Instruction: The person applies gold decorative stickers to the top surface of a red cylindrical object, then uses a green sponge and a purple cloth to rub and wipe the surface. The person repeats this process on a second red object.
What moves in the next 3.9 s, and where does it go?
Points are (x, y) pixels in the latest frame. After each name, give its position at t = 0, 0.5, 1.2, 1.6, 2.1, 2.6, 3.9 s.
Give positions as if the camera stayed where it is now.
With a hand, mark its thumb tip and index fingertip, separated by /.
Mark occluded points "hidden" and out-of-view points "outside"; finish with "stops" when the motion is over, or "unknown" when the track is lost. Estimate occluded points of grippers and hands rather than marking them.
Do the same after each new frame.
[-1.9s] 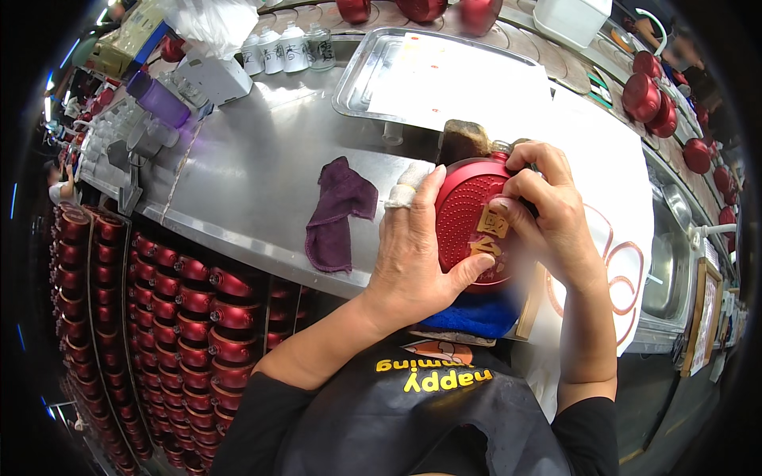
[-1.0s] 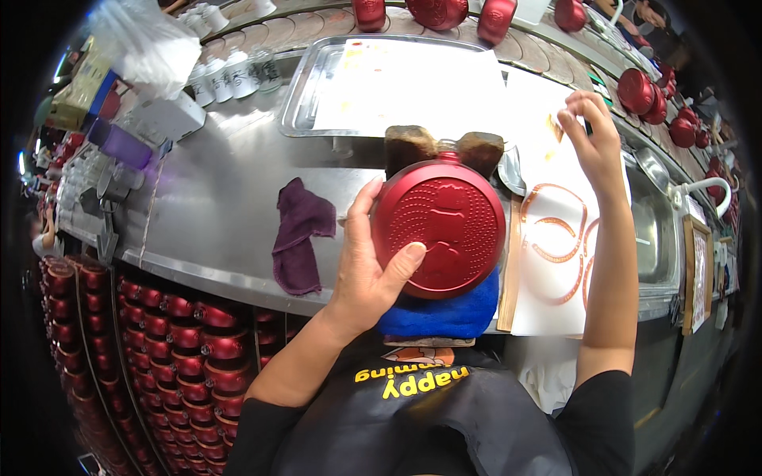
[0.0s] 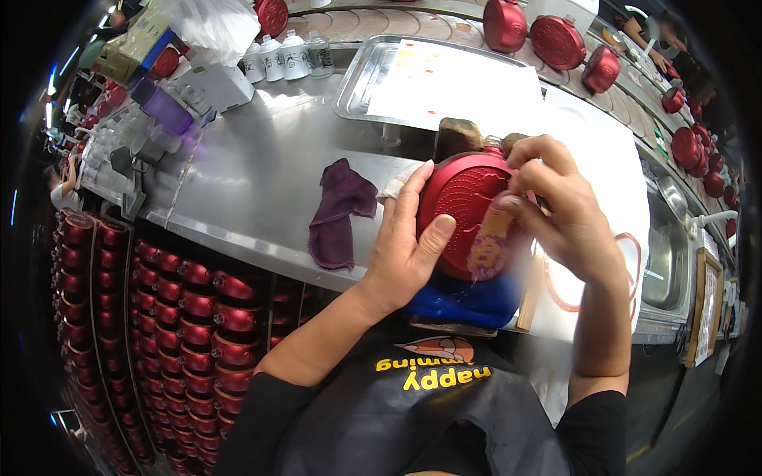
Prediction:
gold Chinese character sticker: (491, 238) (484, 227) stops
left hand: (458, 225)/(424, 163) (476, 246)/(425, 166) (473, 248)/(427, 165) (473, 234)/(431, 163) (471, 176)/(453, 153) (467, 178)/(455, 152) (481, 187)/(455, 154)
right hand: (505, 205)/(523, 198) (491, 192)/(505, 184) (493, 192)/(503, 182) (521, 171)/(531, 148) (500, 204)/(515, 165) (484, 241)/(488, 195) (539, 191)/(535, 180)

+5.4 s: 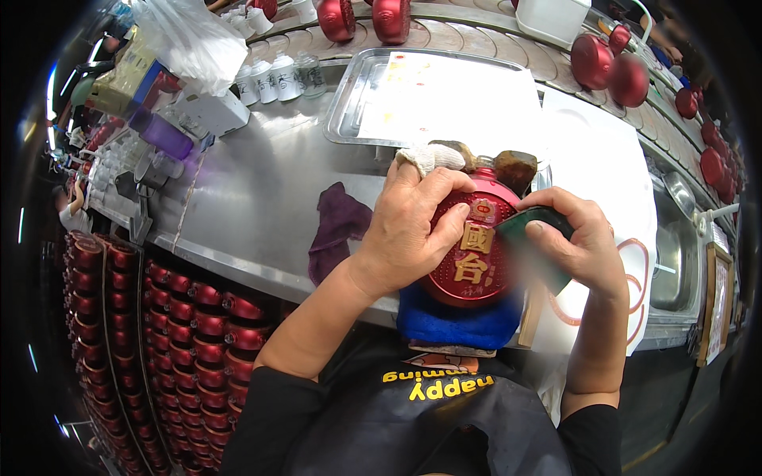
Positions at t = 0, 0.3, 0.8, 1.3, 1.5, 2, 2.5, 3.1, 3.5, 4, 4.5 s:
green scraper pad: (536, 240) (529, 230) (519, 228) (522, 226) (522, 225) hidden hidden hidden hidden hidden hidden
left hand: (462, 212)/(469, 187) (478, 215)/(495, 195) (481, 221)/(490, 199) (470, 275)/(434, 192) (469, 277)/(433, 194) (470, 277)/(433, 196) (474, 218)/(449, 170) (478, 236)/(451, 173) (481, 225)/(454, 172) (481, 204)/(454, 174) (474, 266)/(436, 179)
right hand: (528, 228)/(518, 211) (523, 225)/(514, 204) (505, 229)/(506, 211) (499, 218)/(509, 214) (499, 217)/(510, 212) (508, 213)/(511, 205) (490, 261)/(484, 218) (491, 261)/(486, 217) (495, 253)/(495, 208) (500, 253)/(507, 204) (498, 258)/(492, 215)

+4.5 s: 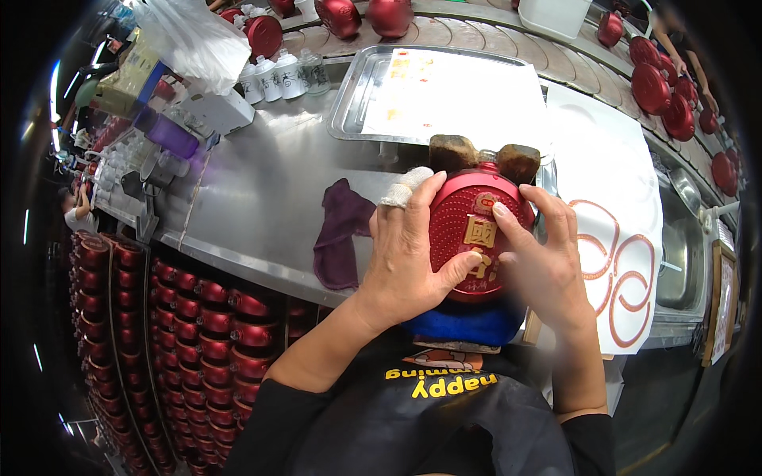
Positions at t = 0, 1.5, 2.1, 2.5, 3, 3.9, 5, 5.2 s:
green scraper pad: hidden hidden (490, 262) (455, 227) (541, 219) (669, 210) hidden hidden
curved gold and red border sticker: hidden (645, 270) (645, 270) (645, 270) (652, 268) (618, 239) (500, 184) (500, 182)
left hand: (478, 261)/(439, 173) (478, 295)/(503, 235) (452, 299)/(404, 225) (452, 297)/(405, 225) (431, 301)/(386, 217) (547, 267)/(570, 195) (473, 180)/(452, 178) (474, 180)/(456, 177)
right hand: (502, 253)/(496, 210) (505, 299)/(514, 291) (499, 279)/(501, 270) (465, 227)/(458, 221) (660, 268)/(662, 268) (633, 247)/(640, 246) (526, 204)/(539, 215) (530, 206)/(538, 206)

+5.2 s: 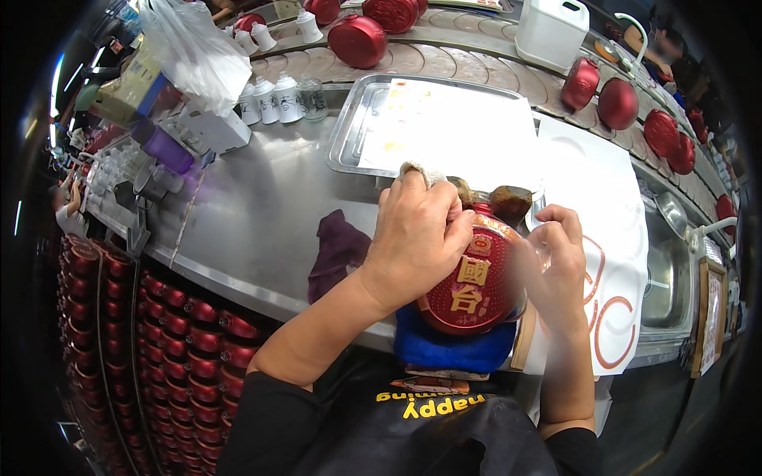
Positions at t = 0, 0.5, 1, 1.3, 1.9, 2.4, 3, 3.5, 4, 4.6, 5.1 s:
curved gold and red border sticker: (494, 225) (482, 221) (482, 220) (478, 221) (462, 220) (462, 220) (453, 224) stops
left hand: (468, 218)/(451, 215) (467, 217)/(451, 217) (464, 217)/(447, 217) (454, 216)/(436, 218) (455, 224)/(428, 219) (461, 221)/(434, 216) (441, 249)/(426, 218) (437, 257)/(433, 217) (437, 241)/(443, 213) (448, 248)/(444, 212) (442, 259)/(437, 214)
right hand: (520, 242)/(528, 241) (498, 264)/(498, 227) (496, 265)/(497, 228) (497, 264)/(498, 227) (490, 260)/(486, 220) stops

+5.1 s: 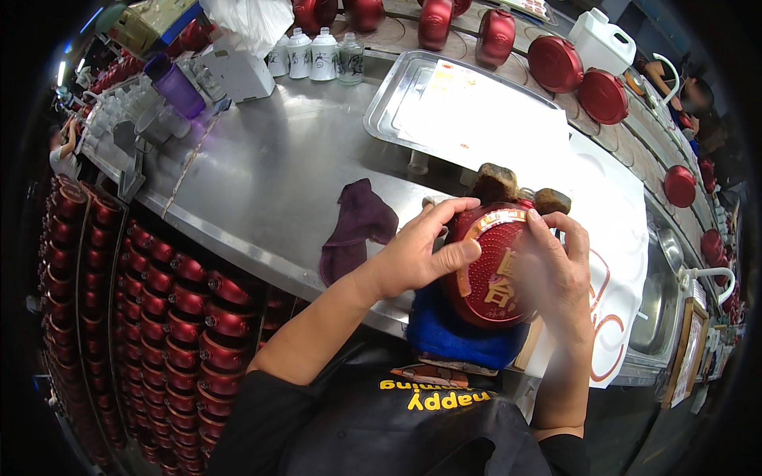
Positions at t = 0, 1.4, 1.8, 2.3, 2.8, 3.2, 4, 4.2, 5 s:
curved gold and red border sticker: (505, 215) (506, 213) (506, 214) (507, 214) (507, 212) (518, 215) (542, 247) (540, 248) (537, 254)
left hand: (479, 248)/(472, 202) (478, 235)/(481, 202) (478, 225)/(482, 202) (473, 229)/(479, 202) (464, 283)/(457, 212) (475, 317)/(481, 233) (527, 284)/(533, 227) (529, 275)/(538, 225) (524, 284)/(539, 231)
right hand: (524, 256)/(529, 216) (527, 251)/(532, 213) (523, 254)/(530, 216) (523, 254)/(526, 215) (526, 251)/(533, 211) (540, 256)/(548, 214) (537, 284)/(547, 258) (544, 275)/(547, 267) (538, 285)/(537, 280)

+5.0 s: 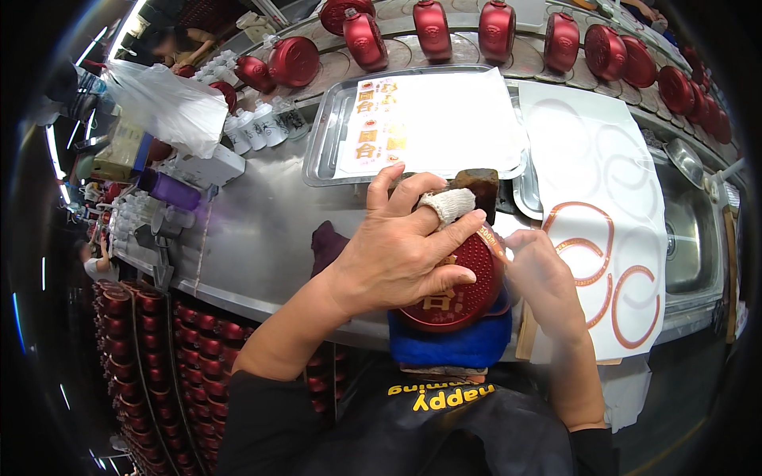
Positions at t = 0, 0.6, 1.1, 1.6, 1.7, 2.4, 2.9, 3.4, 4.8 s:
curved gold and red border sticker: (489, 239) (497, 250) (497, 260) (495, 248) (488, 238) (449, 210) (446, 208) (446, 207) (439, 210)
left hand: (473, 279)/(476, 217) (477, 291)/(485, 230) (476, 292)/(485, 229) (471, 285)/(477, 221) (462, 267)/(464, 210) (492, 321)/(491, 294) (485, 325)/(473, 311) (461, 323)/(456, 320) (492, 289)/(506, 223)
right hand: (511, 269)/(508, 265) (505, 282)/(511, 273) (494, 306)/(495, 302) (524, 287)/(516, 250) (517, 292)/(501, 252) (513, 293)/(497, 256) (507, 302)/(491, 272) (517, 299)/(494, 271) (523, 286)/(518, 246)

